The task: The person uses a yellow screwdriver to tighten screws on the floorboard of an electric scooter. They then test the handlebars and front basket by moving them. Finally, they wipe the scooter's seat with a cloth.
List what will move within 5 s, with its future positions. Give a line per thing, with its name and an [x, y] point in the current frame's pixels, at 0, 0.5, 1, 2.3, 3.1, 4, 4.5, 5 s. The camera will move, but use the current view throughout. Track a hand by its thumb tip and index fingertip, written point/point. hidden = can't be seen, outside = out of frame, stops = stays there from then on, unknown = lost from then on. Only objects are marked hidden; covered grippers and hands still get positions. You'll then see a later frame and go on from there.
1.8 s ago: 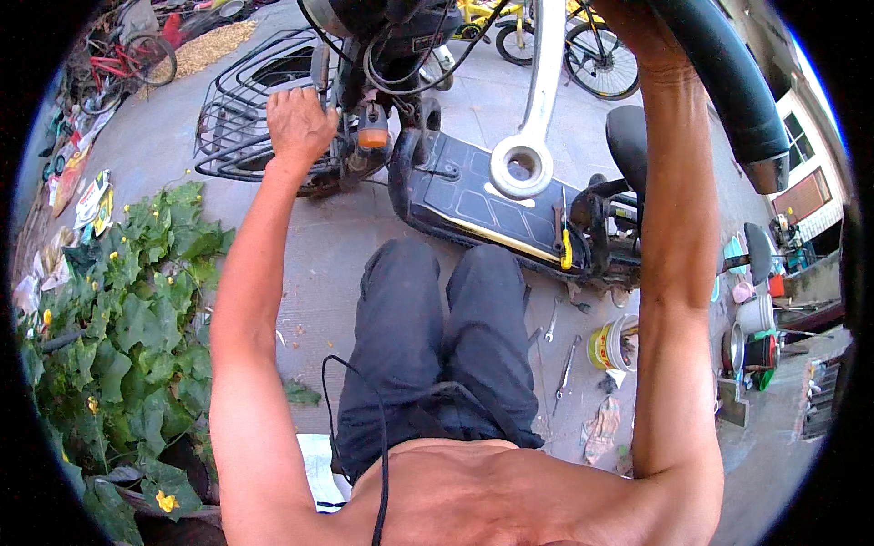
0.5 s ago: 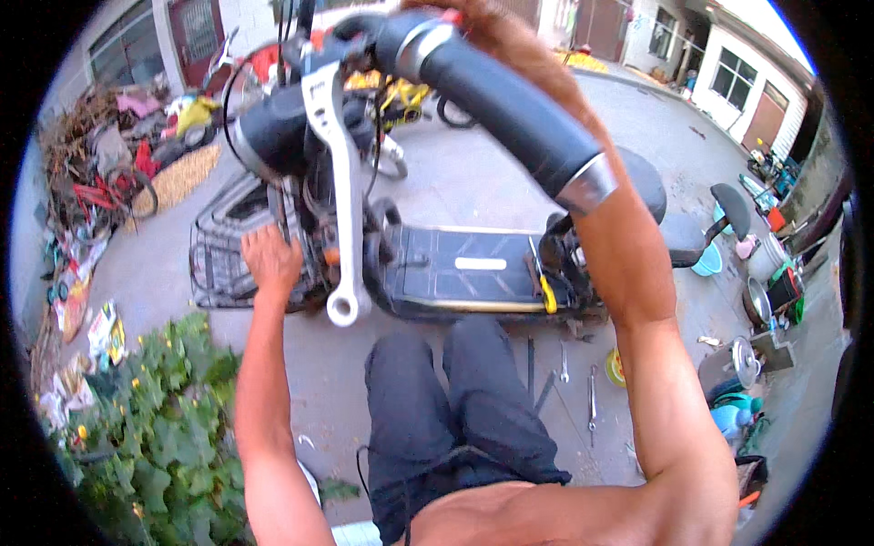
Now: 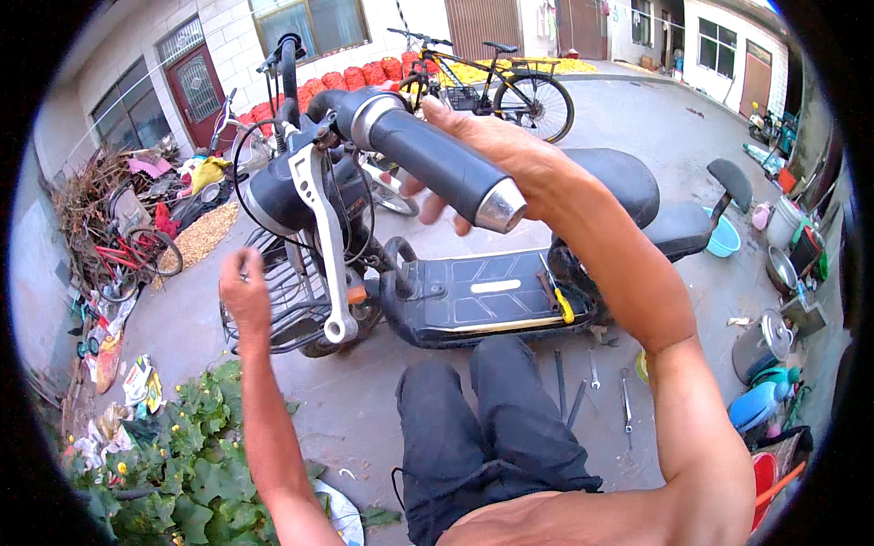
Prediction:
black electric scooter: [444, 289] [484, 300] [490, 295] [503, 294] [490, 308] [484, 326] [429, 336] [430, 305]
left hand: [254, 255]/[251, 255] [403, 76]/[402, 91] [413, 63]/[394, 78] [416, 77]/[404, 105] [381, 51]/[375, 73] unknown
right hand: [430, 94]/[400, 154] [465, 121]/[398, 194] [468, 127]/[423, 193] [460, 128]/[405, 191] [433, 133]/[389, 203] [482, 114]/[429, 183] [509, 125]/[427, 176] [458, 181]/[423, 219]

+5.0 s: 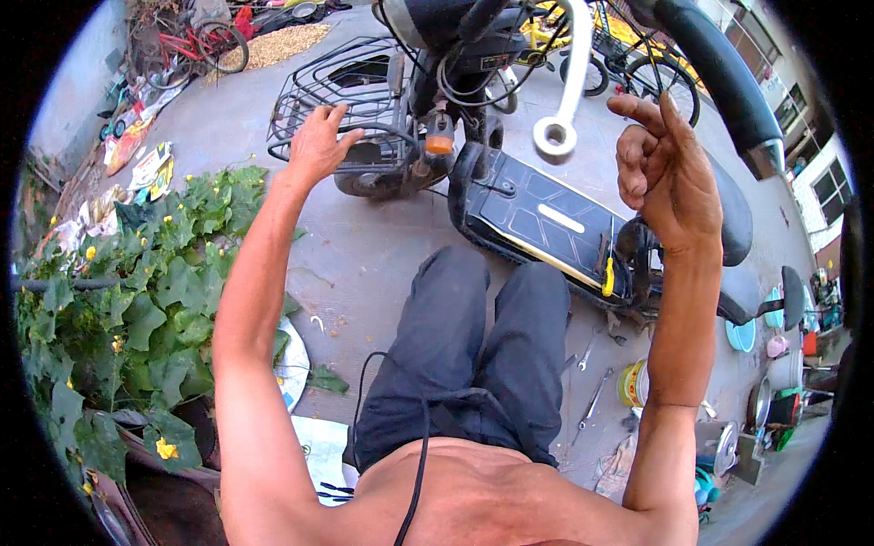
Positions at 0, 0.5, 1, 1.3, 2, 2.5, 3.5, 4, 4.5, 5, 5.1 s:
left hand: [360, 128]/[344, 109] [326, 113]/[320, 111] [302, 129]/[285, 123] [283, 139]/[275, 148] [267, 129]/[275, 131] [271, 131]/[277, 133] [269, 125]/[270, 134] [325, 121]/[302, 116] [337, 108]/[303, 96] [324, 98]/[310, 91] [319, 102]/[312, 95]
right hand: [673, 101]/[613, 107] [615, 122]/[580, 137] [587, 166]/[565, 179] [589, 175]/[568, 188] [566, 206]/[549, 220] [543, 212]/[529, 226] [538, 225]/[524, 239] [613, 241]/[599, 246] [695, 187]/[716, 180] [690, 181]/[719, 169] [687, 180]/[716, 168]

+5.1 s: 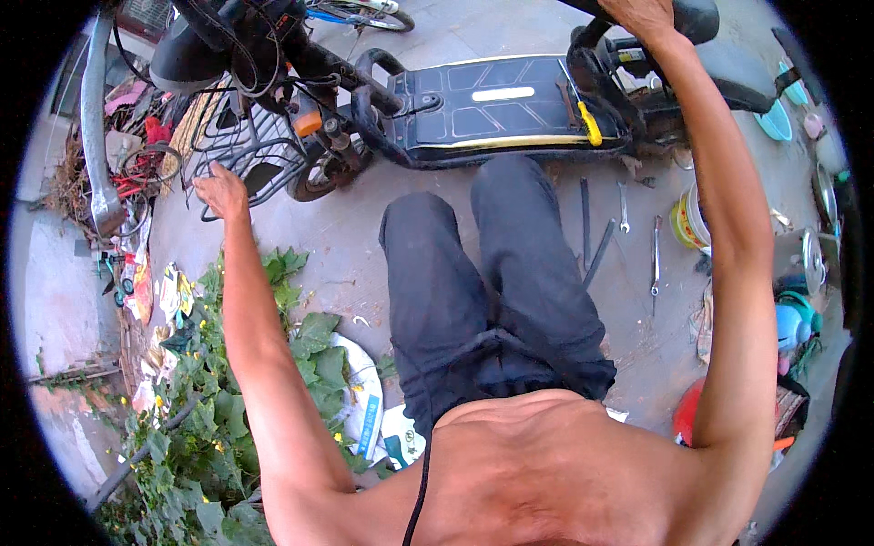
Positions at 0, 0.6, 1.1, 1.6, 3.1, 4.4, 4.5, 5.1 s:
black electric scooter: [444, 102] [444, 104] [431, 103] [424, 100] [462, 96] stops
grey-beige cloth rag: hidden [608, 349] [608, 349] [603, 357] [696, 161] hidden hidden [655, 90]
left hand: [215, 170]/[207, 170] [286, 138]/[226, 144] [269, 135]/[215, 137] [262, 134]/[208, 140] [594, 146]/[596, 143] outside outside outside
right hand: outside outside [639, 9]/outside [603, 343]/[610, 347] [648, 169]/[665, 149] [584, 14]/[578, 6] [586, 24]/[580, 16] [624, 96]/[617, 80]

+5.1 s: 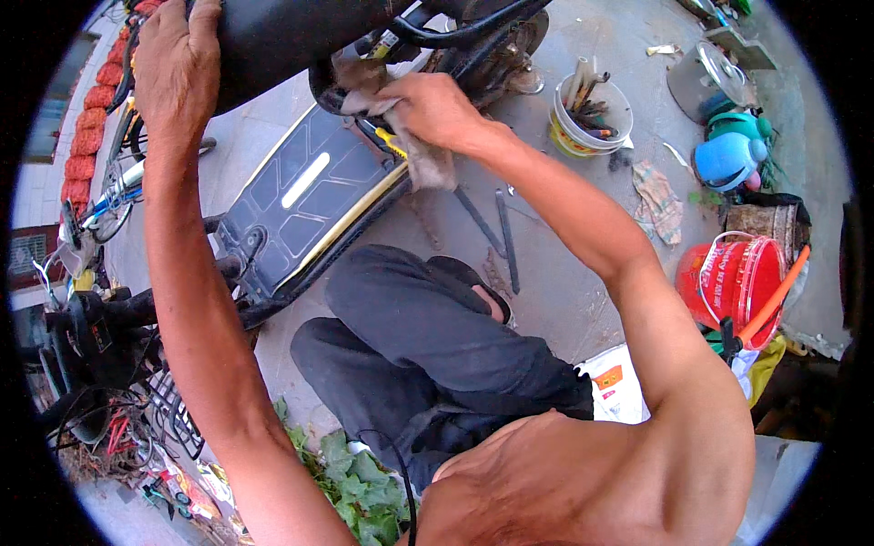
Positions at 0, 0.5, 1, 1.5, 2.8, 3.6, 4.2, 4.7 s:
grey-beige cloth rag: [396, 123] [356, 71] [379, 66] [336, 60] hidden outside outside outside
right hand: [400, 108]/[382, 96] [365, 96]/[363, 85] [393, 116]/[386, 86] [332, 43]/[321, 26] [323, 42]/[309, 22] outside [202, 9]/outside outside

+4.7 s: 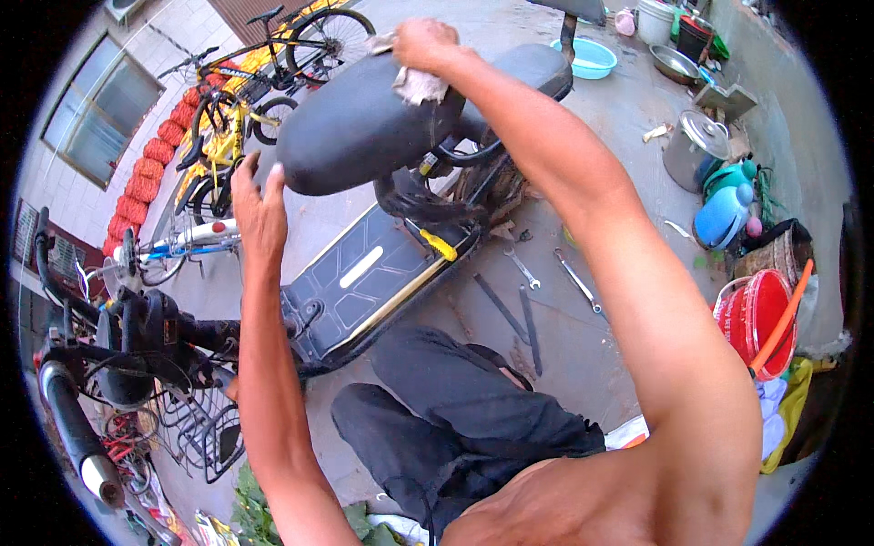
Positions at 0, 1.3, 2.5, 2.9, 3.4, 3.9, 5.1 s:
grey-beige cloth rag: [414, 75] [436, 119] [436, 148] [448, 148] [444, 149] [395, 173] hidden
left hand: [275, 169]/[255, 155] [299, 107]/[284, 113] [296, 111]/[281, 108] [303, 108]/[288, 101] [301, 110]/[285, 106] [305, 103]/[291, 98] [300, 107]/[284, 104]
right hand: [401, 47]/[403, 45] [453, 66]/[444, 75] [452, 158]/[445, 149] [430, 132]/[416, 129] [463, 159]/[455, 150] [402, 175]/[400, 168] [367, 132]/[356, 109]

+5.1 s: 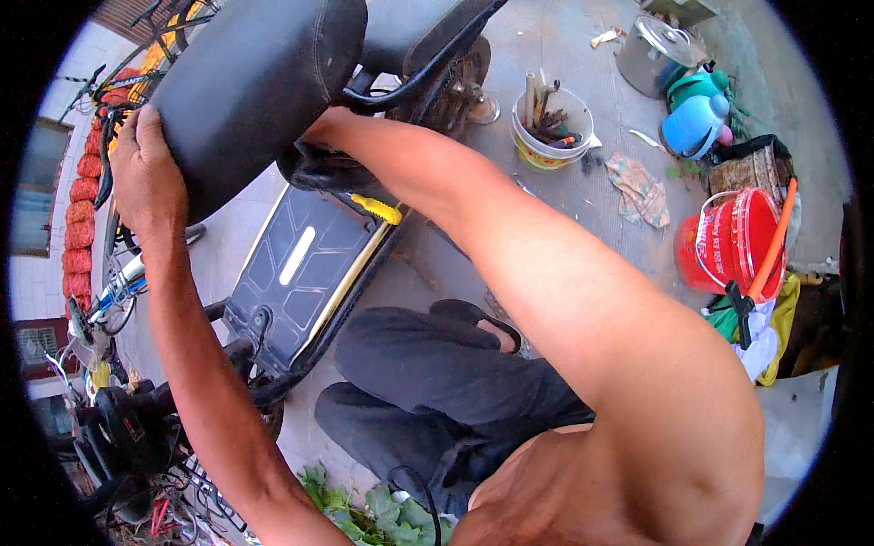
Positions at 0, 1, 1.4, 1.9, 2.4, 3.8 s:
grey-beige cloth rag: hidden [457, 53] [432, 91] [412, 141] [468, 171] [403, 193]
right hand: [255, 97]/[234, 74] [460, 68]/[467, 50] [446, 109]/[431, 99] [408, 154]/[392, 144] [478, 157]/[475, 154] [404, 193]/[393, 184]

